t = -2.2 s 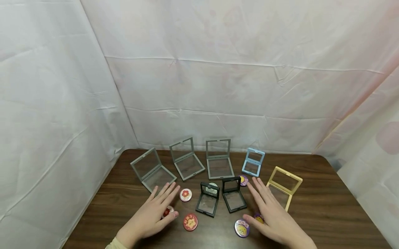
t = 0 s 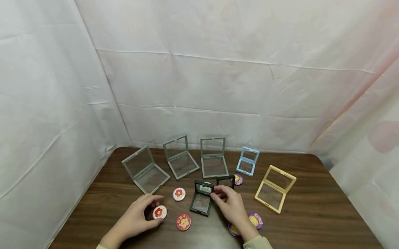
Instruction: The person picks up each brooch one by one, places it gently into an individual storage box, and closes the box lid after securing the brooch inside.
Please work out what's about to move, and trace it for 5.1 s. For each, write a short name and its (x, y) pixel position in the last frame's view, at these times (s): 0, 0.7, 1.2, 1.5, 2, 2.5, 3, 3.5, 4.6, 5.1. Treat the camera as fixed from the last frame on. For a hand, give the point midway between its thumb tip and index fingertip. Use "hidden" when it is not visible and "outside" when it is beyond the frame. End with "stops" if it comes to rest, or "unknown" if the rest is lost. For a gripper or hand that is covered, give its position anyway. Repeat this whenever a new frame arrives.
white round brooch with red flower: (160, 212) (160, 212) (160, 207) (160, 207) (160, 207) (163, 203) (183, 200) (196, 204) (201, 206) (201, 204)
left hand: (160, 211) (161, 215) (159, 209) (160, 209) (160, 210) (164, 206) (183, 203) (194, 208) (198, 211) (198, 210)

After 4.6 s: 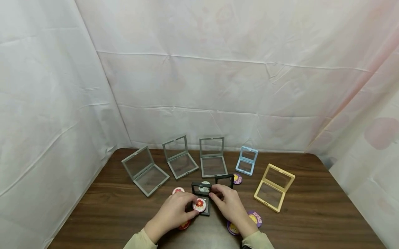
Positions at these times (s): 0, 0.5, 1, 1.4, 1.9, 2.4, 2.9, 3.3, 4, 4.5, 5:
left hand: (196, 210) (197, 209) (197, 207) (197, 208) (197, 207) (191, 191) (192, 191) (193, 195) (192, 204) (193, 208) (193, 210)
right hand: (208, 194) (208, 194) (208, 194) (208, 194) (208, 194) (208, 195) (207, 195) (204, 199) (203, 201) (204, 205) (204, 206)

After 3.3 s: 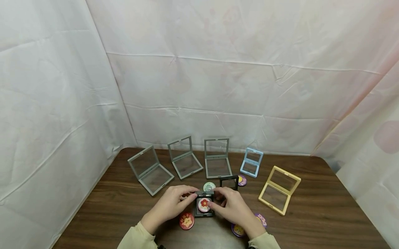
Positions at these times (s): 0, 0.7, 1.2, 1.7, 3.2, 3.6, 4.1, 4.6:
left hand: (197, 196) (197, 204) (197, 208) (197, 210) (197, 205) stops

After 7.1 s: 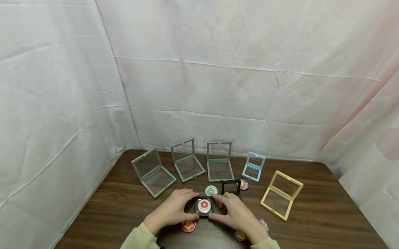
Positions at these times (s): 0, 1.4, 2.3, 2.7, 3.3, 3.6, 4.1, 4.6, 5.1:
white round brooch with red flower: (204, 205) (198, 199) (196, 196) stops
small black hinged display box: (204, 207) (198, 201) (195, 198) stops
small black hinged display box: (231, 190) (231, 190) (231, 190) (231, 190) (233, 199) (233, 199) (230, 201) stops
left hand: (198, 208) (191, 201) (189, 198) (188, 197) (188, 197) (188, 197) (188, 195) (186, 194) (185, 193)
right hand: (209, 208) (224, 205) (234, 203) (238, 204) (240, 189) (239, 191) (238, 197) (237, 199) (237, 200)

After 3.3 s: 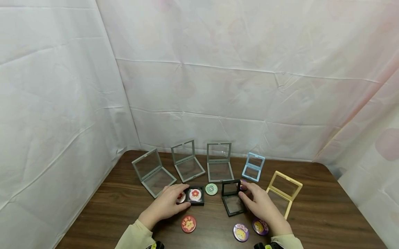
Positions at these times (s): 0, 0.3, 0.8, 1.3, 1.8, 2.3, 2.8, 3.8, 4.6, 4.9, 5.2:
red round brooch with yellow star: (188, 223) (188, 223) (188, 223) (188, 223) (188, 223) (188, 223) (188, 223) (189, 223) (197, 218) (210, 210) (216, 204)
left hand: (188, 197) (188, 197) (188, 196) (186, 194) (185, 193) (186, 197) (188, 216) (189, 226) (197, 221) (211, 213) (217, 208)
right hand: (240, 189) (239, 192) (238, 197) (237, 199) (236, 200) (236, 199) (236, 199) (237, 200) (237, 197) stops

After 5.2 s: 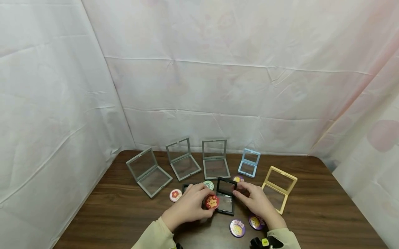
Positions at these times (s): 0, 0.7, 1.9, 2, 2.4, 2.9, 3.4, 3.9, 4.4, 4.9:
red round brooch with yellow star: (212, 202) (219, 198) (221, 201) stops
left hand: (214, 205) (220, 201) (221, 203) (221, 203) (222, 204) (219, 204) (220, 203) (221, 204) (216, 199) (216, 194)

